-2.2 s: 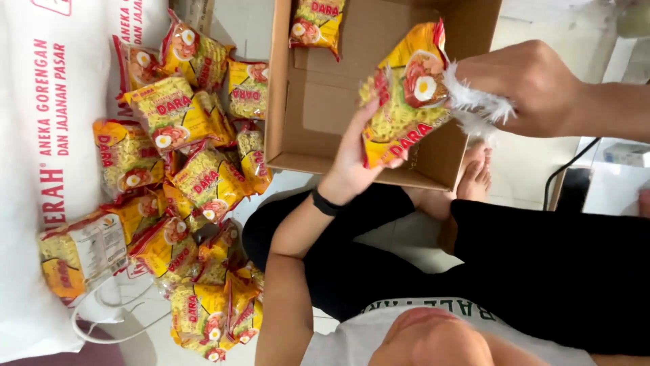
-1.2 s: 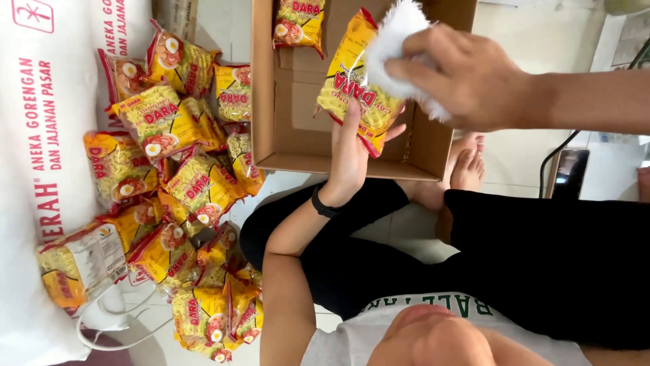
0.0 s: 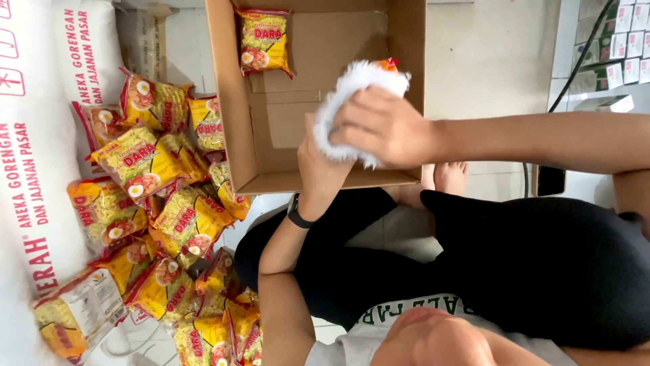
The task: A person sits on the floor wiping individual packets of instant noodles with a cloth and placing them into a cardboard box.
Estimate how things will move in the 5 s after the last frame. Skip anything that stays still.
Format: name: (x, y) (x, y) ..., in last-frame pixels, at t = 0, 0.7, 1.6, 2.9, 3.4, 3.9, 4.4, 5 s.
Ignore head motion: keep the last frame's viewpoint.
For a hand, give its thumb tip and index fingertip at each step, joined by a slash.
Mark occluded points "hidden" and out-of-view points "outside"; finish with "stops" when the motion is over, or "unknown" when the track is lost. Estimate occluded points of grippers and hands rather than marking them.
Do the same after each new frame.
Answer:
white fluffy cloth: (355, 107) (393, 73) (374, 100) (340, 96) (337, 98) (343, 125) (313, 114) (317, 107)
yellow instant noodle packet: (384, 69) (335, 103) (331, 125) (307, 57) stops
left hand: (361, 140)/(330, 126) (335, 126)/(312, 101) (337, 139)/(310, 112) (237, 111)/(214, 106) stops
right hand: (343, 127)/(336, 135) (365, 53)/(355, 55) (361, 133)/(355, 105) (317, 52)/(322, 60) (310, 49)/(320, 50) (315, 121)/(309, 115) (284, 104)/(266, 81) (283, 98)/(277, 87)

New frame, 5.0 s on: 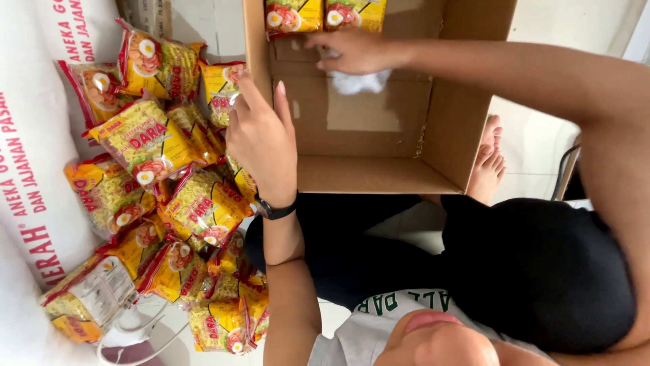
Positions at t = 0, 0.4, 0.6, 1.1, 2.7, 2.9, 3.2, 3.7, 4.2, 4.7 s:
white fluffy cloth: (359, 78) (439, 36) (420, 43) (416, 43) hidden hidden hidden (601, 203) (494, 148) (519, 133)
yellow instant noodle packet: (354, 12) (355, 16) (349, 15) (348, 16) (363, 39) stops
yellow instant noodle packet: (143, 139) (143, 139) (143, 139) (143, 139) (143, 139) (143, 139) (135, 154) (137, 147) (295, 141) (417, 132)
left hand: (277, 82)/(245, 75) (277, 80)/(244, 77) (279, 80)/(243, 75) (277, 82)/(242, 75) (144, 111)/(97, 156) (136, 114)/(92, 151) (128, 136)/(110, 145) (153, 110)/(92, 139) (286, 145)/(227, 109) (397, 138)/(400, 118)
right hand: (319, 63)/(311, 45) (371, 43)/(387, 25) (359, 31)/(392, 33) (359, 30)/(393, 28) unknown

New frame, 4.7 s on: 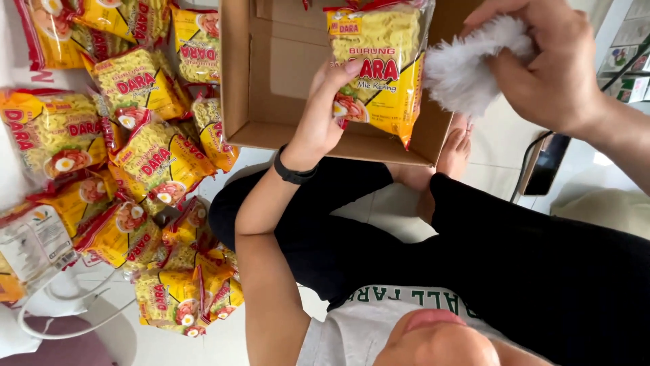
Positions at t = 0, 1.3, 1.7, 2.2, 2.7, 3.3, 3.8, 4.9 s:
white fluffy cloth: (472, 66) (414, 81) (402, 80) (400, 66) (388, 93) (388, 71) (396, 70) (395, 92)
yellow instant noodle packet: (379, 67) (362, 51) (351, 67) (349, 57) (345, 75) (349, 76) (353, 70) (348, 76)
left hand: (358, 67)/(364, 55) (314, 98)/(334, 57) (313, 118)/(325, 59) (310, 93)/(313, 59) (314, 102)/(310, 70) (327, 110)/(324, 78) (325, 106)/(327, 76) (321, 104)/(326, 70)
right hand: (508, 48)/(475, 25) (389, 128)/(379, 127) (389, 116)/(374, 115) (390, 128)/(358, 105) (377, 140)/(349, 129) (378, 126)/(352, 114) (381, 121)/(357, 108) (381, 137)/(360, 134)

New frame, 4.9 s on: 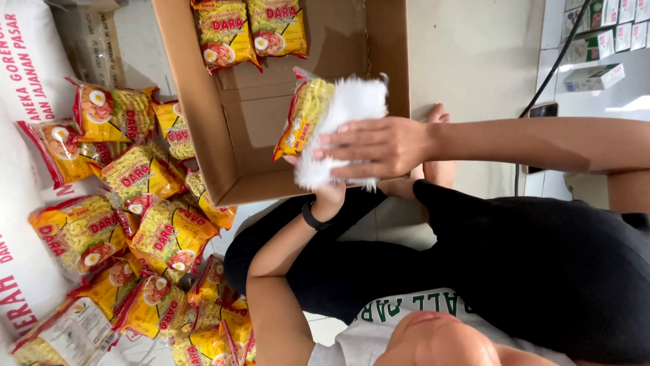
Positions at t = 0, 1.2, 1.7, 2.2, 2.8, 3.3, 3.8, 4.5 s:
white fluffy cloth: (343, 130) (336, 126) (334, 113) (335, 99) (324, 97) (328, 93) (345, 112) (341, 132)
yellow instant noodle packet: (310, 120) (326, 113) (330, 109) (335, 115) (334, 120) (335, 120) (339, 111) (340, 110)
left hand: (292, 151)/(290, 120) (292, 143)/(290, 115) (306, 143)/(305, 120) (319, 140)/(303, 116) (315, 140)/(304, 113) (315, 140)/(304, 116) (328, 142)/(310, 118) (311, 194)/(300, 171)
right hand: (343, 172)/(323, 174) (338, 166)/(312, 167) (339, 145)/(310, 151) (346, 116)/(314, 126) (351, 95)/(321, 105) (351, 87)/(324, 94) (354, 157)/(319, 148) (335, 172)/(315, 173)

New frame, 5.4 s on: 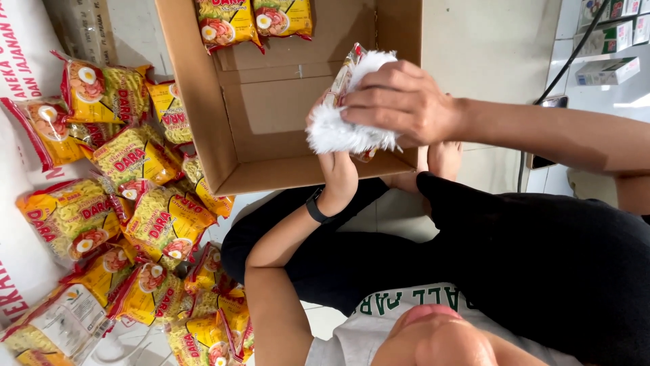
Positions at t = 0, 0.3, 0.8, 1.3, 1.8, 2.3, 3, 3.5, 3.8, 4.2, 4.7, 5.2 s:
white fluffy cloth: (350, 112) (367, 98) (374, 97) (384, 93) (379, 99) (372, 99) (367, 93) (371, 67) (360, 98) (368, 58) (364, 79) (360, 99)
yellow instant noodle packet: (352, 100) (359, 111) (364, 117) (366, 118) (365, 118) (361, 121) (360, 118) (358, 114) (359, 114) (355, 113) (350, 106) (352, 104)
left hand: (332, 131)/(324, 102) (336, 131)/(328, 101) (343, 134)/(334, 103) (352, 134)/(343, 100) (345, 134)/(341, 100) (336, 130)/(336, 101) (343, 134)/(335, 101) (345, 135)/(331, 100) (345, 135)/(333, 102) (336, 135)/(326, 102) (330, 141)/(319, 104) (345, 142)/(326, 104)
right hand: (373, 100)/(346, 112) (385, 76)/(361, 87) (383, 85)/(368, 82) (391, 74)/(380, 72) (382, 98)/(376, 96) (386, 99)/(362, 101) (395, 95)/(368, 98) (387, 72)/(373, 75) (388, 97)/(366, 107) (392, 64)/(370, 68) unknown

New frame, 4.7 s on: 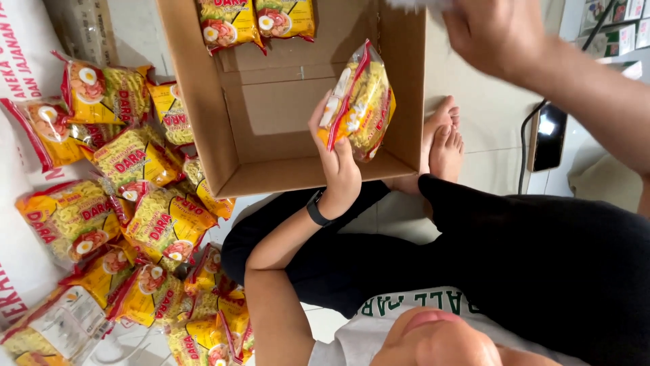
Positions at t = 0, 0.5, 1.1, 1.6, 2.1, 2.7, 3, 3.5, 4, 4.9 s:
white fluffy cloth: (373, 75) (369, 96) (360, 100) (360, 117) (360, 124) (349, 112) (357, 110) (357, 116) (353, 124) (366, 122)
yellow instant noodle packet: (359, 103) (360, 101) (360, 99) (365, 97) (363, 96) (373, 103) (366, 101) (369, 102) stops
left hand: (339, 138)/(327, 100) (352, 140)/(334, 101) (351, 131)/(334, 91) (343, 129)/(335, 87) (340, 125)/(333, 85) (339, 121)/(341, 93) (339, 119)/(344, 96) (325, 113)/(342, 93) (315, 112)/(329, 89) (329, 105)/(351, 87)

